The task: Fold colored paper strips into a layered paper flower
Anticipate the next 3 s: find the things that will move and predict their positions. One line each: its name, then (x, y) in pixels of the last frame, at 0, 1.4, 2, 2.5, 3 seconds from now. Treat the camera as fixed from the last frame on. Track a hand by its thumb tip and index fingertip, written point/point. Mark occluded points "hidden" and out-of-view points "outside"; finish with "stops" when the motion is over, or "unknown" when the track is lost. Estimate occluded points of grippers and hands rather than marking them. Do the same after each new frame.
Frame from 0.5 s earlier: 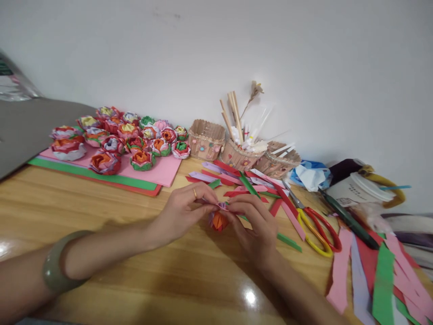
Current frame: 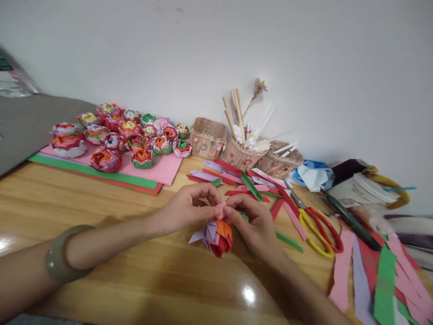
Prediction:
layered multicolored paper flower: (218, 235) (216, 206) (216, 209) (217, 206) (223, 223)
left hand: (225, 208)/(219, 209) (216, 189)/(212, 193) (210, 191)/(207, 198) (215, 184)/(209, 186) (223, 207)/(220, 201)
right hand: (223, 206)/(222, 213) (235, 201)/(231, 205) (222, 210)/(228, 223) (248, 196)/(246, 204) (225, 205)/(226, 194)

